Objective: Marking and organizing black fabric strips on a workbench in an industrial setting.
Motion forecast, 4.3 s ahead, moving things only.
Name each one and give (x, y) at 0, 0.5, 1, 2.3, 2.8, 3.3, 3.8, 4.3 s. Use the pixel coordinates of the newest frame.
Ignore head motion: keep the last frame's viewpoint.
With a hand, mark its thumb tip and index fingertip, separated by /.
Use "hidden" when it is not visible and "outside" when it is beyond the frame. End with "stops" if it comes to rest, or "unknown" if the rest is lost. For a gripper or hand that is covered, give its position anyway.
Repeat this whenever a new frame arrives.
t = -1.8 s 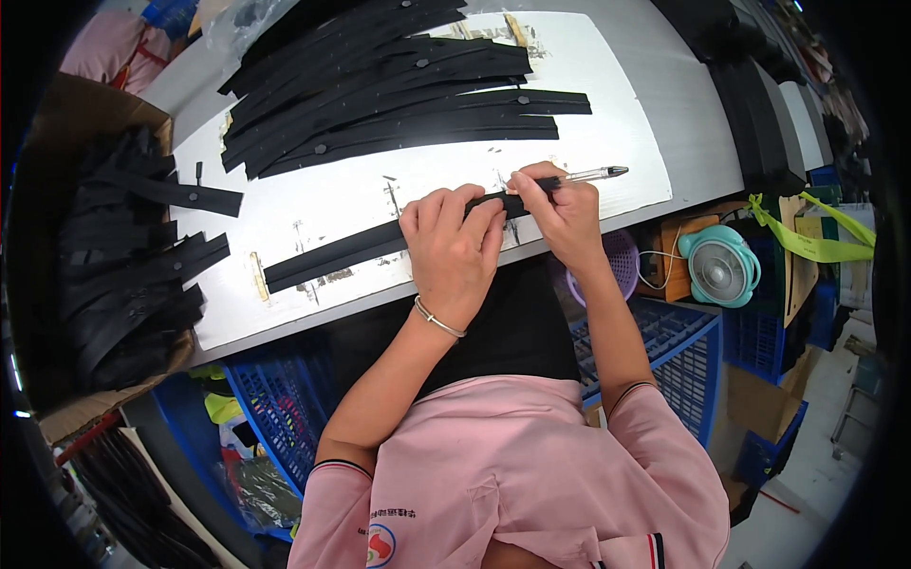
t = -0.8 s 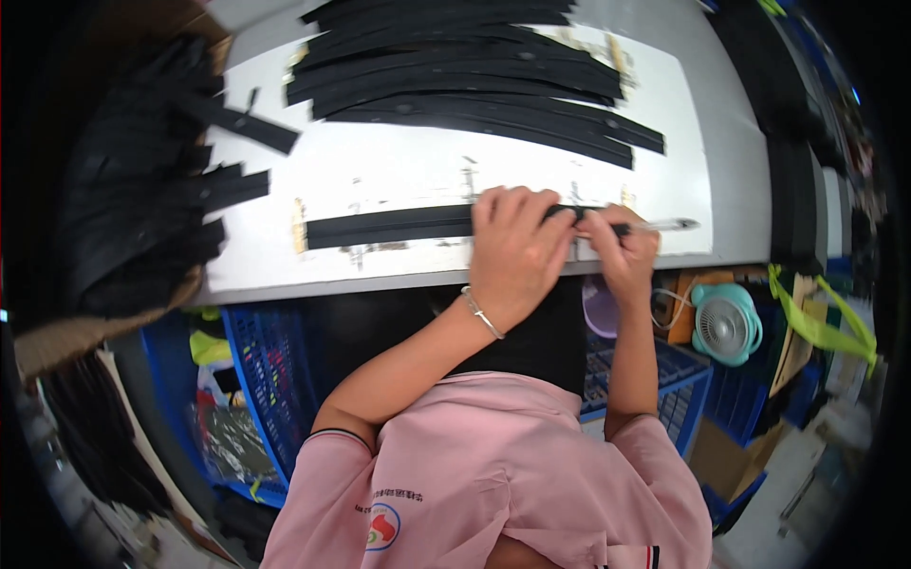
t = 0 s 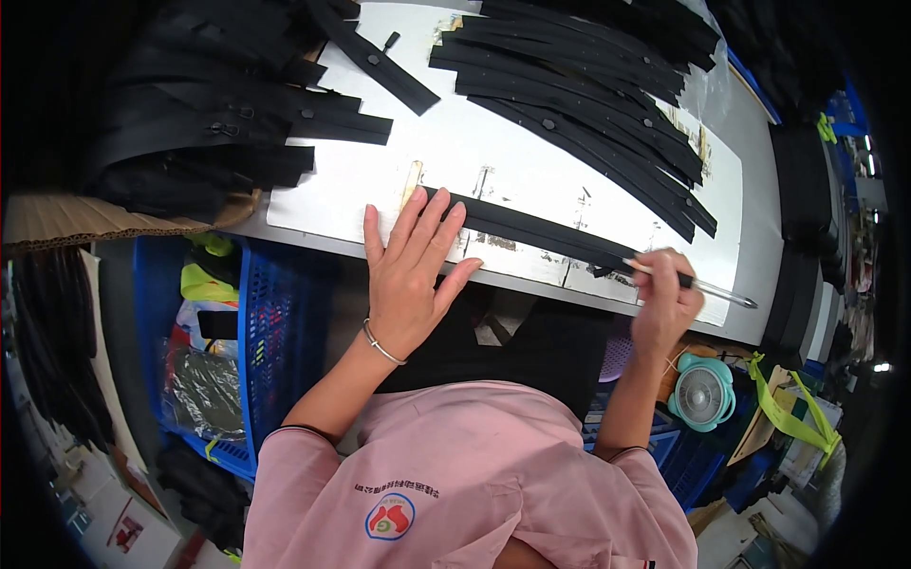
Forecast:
clear marking pen with black grip: (693, 283) (550, 198) (540, 206) (629, 241) (619, 243) (621, 292) (657, 278) (642, 212)
black zipper strip: (558, 238) (558, 238) (558, 238) (558, 238) (558, 238) (580, 209) (612, 192) (616, 156)
black zipper strip: (363, 54) (363, 54) (363, 54) (363, 54) (363, 54) (363, 54) (388, 59) (383, 53)
right hand: (659, 255)/(640, 256) (494, 190)/(497, 207) (481, 209)/(484, 221) (588, 219)/(584, 224) (575, 234)/(574, 243) (611, 248)/(620, 218) (646, 232)/(656, 208) (637, 188)/(645, 162)

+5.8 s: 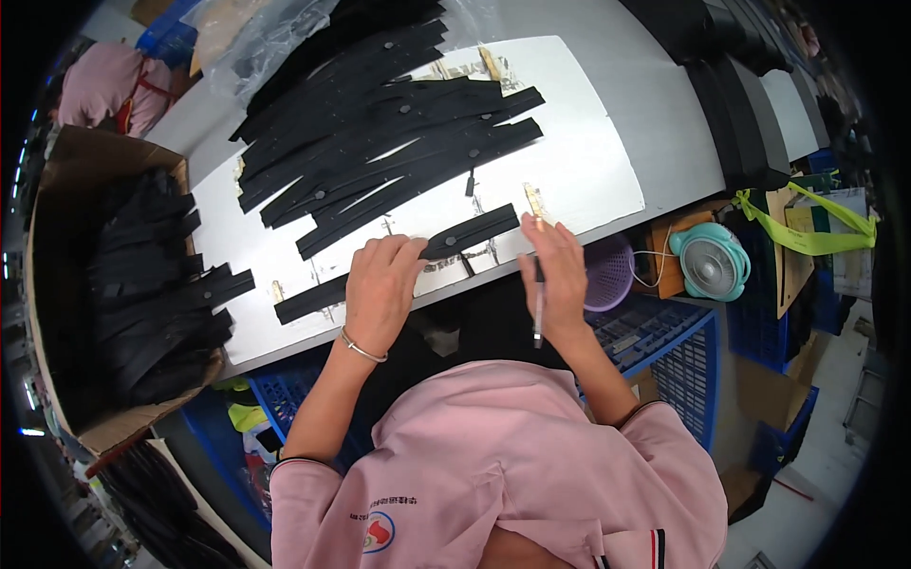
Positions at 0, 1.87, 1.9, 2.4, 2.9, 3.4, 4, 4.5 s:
clear marking pen with black grip: (539, 292) (379, 260) (378, 260) (381, 267) (450, 244) (460, 231) (454, 238) (549, 198)
right hand: (525, 253)/(532, 222) (342, 270)/(344, 265) (342, 270)/(344, 265) (349, 282)/(351, 280) (405, 242)/(402, 250) (417, 235)/(419, 236) (414, 248)/(422, 255) (504, 197)/(495, 209)

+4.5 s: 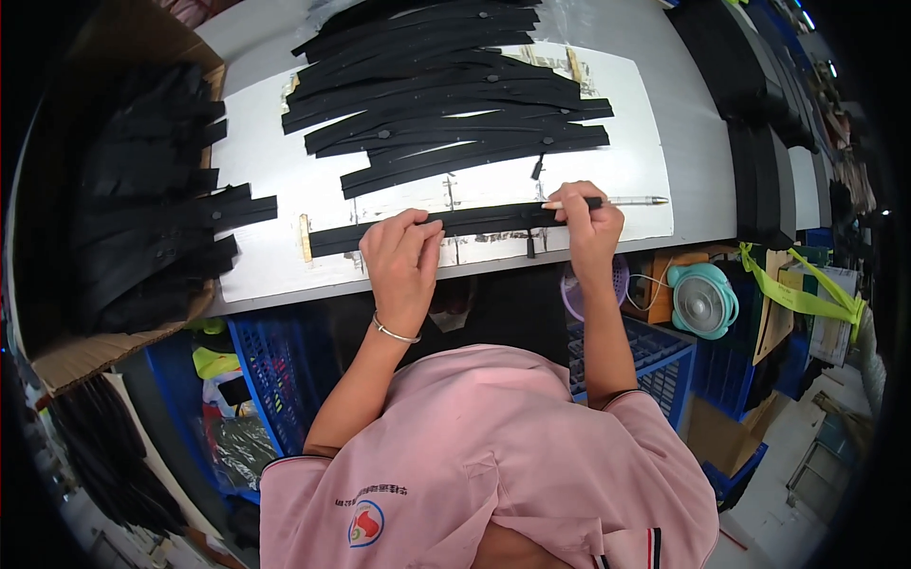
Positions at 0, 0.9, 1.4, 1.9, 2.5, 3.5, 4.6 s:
clear marking pen with black grip: (605, 202) (584, 208) (602, 212) (622, 212) (603, 208) (579, 266) (425, 209)
black zipper strip: (453, 222) (453, 222) (453, 222) (438, 138) (439, 171) stops
black zipper strip: (182, 223) (182, 223) (182, 223) (182, 223) (173, 206) (447, 217) (448, 219)
left hand: (436, 237)/(434, 229) (527, 222)/(527, 212) (516, 239)/(517, 208) (477, 162)/(481, 128) (273, 215)/(271, 208) (422, 270)/(392, 221) (411, 273)/(363, 230)
right hand: (565, 189)/(551, 198) (549, 200)/(545, 208) (562, 205)/(556, 219) (585, 195)/(573, 204) (564, 191)/(556, 196) (565, 241)/(572, 217) (380, 217)/(384, 210)

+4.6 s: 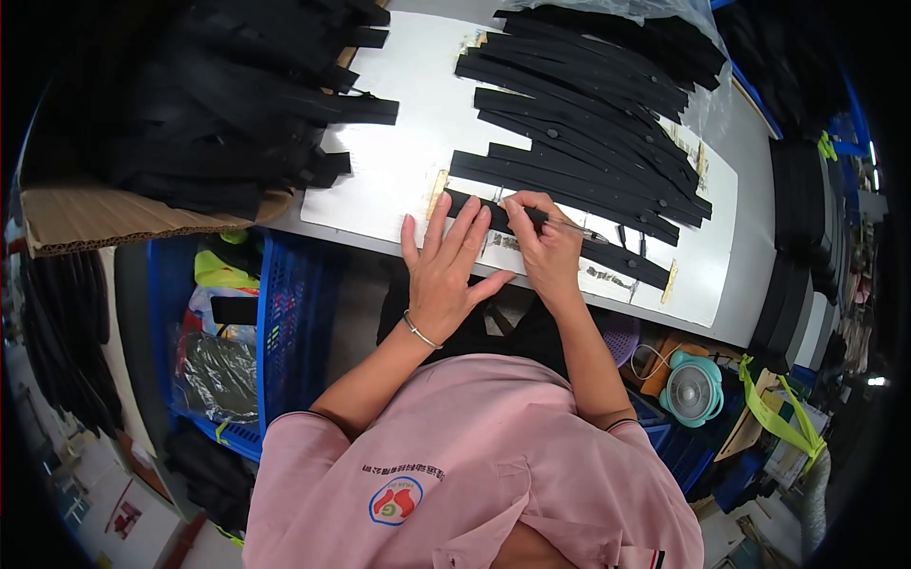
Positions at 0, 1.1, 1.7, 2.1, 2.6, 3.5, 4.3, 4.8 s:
clear marking pen with black grip: (552, 222) (629, 255) (620, 251) (610, 252) (679, 281) (663, 270) (657, 268) (687, 280)
black zipper strip: (567, 238) (567, 238) (567, 238) (567, 238) (567, 238) (567, 238) (567, 238) (553, 187)
left hand: (504, 272)/(483, 213) (498, 272)/(479, 213) (532, 282)/(534, 229) (547, 269)/(556, 245) (534, 260)/(548, 243) (616, 267)/(623, 262) (620, 277)/(624, 269) (609, 213)/(622, 146)
right hand: (508, 208)/(511, 203) (598, 231)/(591, 233) (591, 232)/(585, 235) (579, 238)/(574, 246) (652, 261)/(641, 264) (644, 253)/(636, 253) (631, 267)/(624, 271) (666, 257)/(655, 265)

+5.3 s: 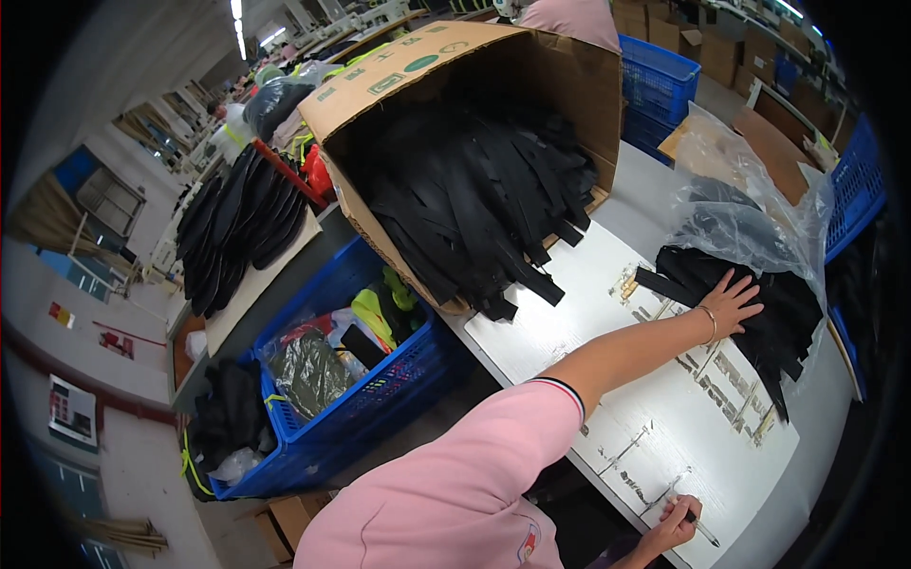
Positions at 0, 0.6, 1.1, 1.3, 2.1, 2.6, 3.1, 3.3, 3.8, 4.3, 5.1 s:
clear marking pen with black grip: (696, 522) (705, 509) (711, 497) (705, 500) (682, 470) (686, 497) (702, 501) (706, 498) stops
loose bunch of black zipper strips: (463, 239) (463, 239) (463, 239) (463, 239) (463, 239) (463, 239) (479, 248) (487, 247) (477, 257) (511, 272) (514, 294)
left hand: (742, 337)/(761, 306) (620, 321)/(630, 282) (556, 311)/(570, 289) (534, 306)/(548, 297) (466, 291)/(505, 259) (471, 281)/(494, 264) (487, 293)/(486, 287) (490, 291)/(488, 286) (512, 260)/(517, 253) (528, 279)/(568, 259) (514, 309)/(554, 287)
right hand: (689, 498)/(677, 502) (694, 485)/(687, 485) (700, 475)/(691, 478) (692, 479)/(687, 478) (672, 460)/(669, 460) (679, 472)/(661, 480) (693, 479)/(684, 481) (695, 476)/(686, 479) stops

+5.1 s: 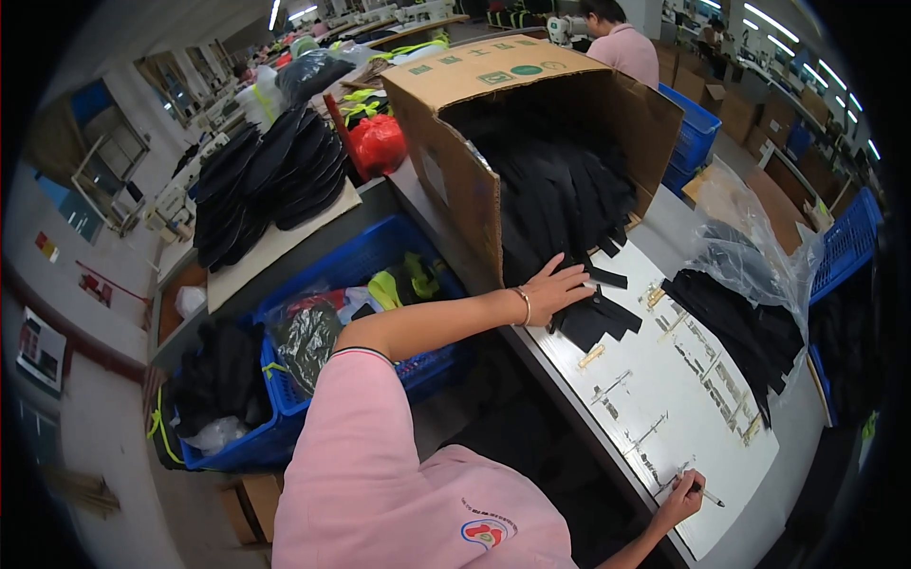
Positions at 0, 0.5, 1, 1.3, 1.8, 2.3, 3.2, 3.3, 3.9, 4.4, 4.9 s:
clear marking pen with black grip: (700, 489) (696, 494) (690, 497) (691, 497) (693, 498) (623, 486) (670, 508) (671, 502) (643, 524) stops
black zipper strip: hidden hidden (557, 298) (566, 296) (609, 373) (621, 399) (642, 424) stops
loose bunch of black zipper strips: (567, 287) (563, 287) (555, 261) stops
left hand: (548, 306)/(586, 292) (562, 345)/(580, 322) (573, 330)/(574, 319) (582, 308)/(586, 304) (624, 408)/(636, 406) (627, 445)/(646, 436) (645, 437)/(650, 433) (649, 438)/(651, 434) (613, 444)/(631, 427) (591, 406)/(603, 377) (592, 409)/(604, 381)
right hand: (693, 473)/(685, 475) (687, 475)/(679, 479) (682, 477)/(675, 480) (682, 475)/(675, 477) (686, 476)/(679, 477) (641, 465)/(655, 448) (680, 486)/(693, 475) (677, 485)/(693, 474) (661, 501)/(676, 490) stops

